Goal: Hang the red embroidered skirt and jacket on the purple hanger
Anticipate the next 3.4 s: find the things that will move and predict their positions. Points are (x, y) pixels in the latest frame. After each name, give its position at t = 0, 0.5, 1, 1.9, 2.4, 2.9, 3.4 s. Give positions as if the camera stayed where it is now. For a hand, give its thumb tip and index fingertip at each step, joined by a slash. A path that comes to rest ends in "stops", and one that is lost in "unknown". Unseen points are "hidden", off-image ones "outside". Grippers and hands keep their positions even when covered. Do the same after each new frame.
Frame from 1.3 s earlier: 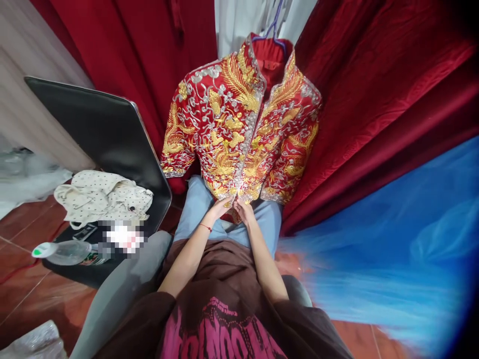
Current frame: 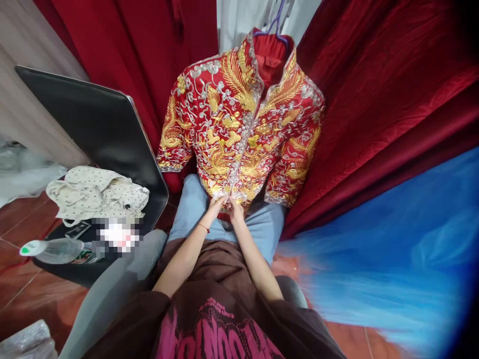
red and gold embroidered jacket: (239, 128) (239, 128) (241, 126) (237, 136) (238, 140) stops
left hand: (228, 196)/(226, 193) (229, 198)/(227, 193) (228, 198)/(226, 193) (232, 197)/(229, 203) (245, 137)/(245, 133) (244, 140)/(242, 139) (241, 70)/(228, 54)

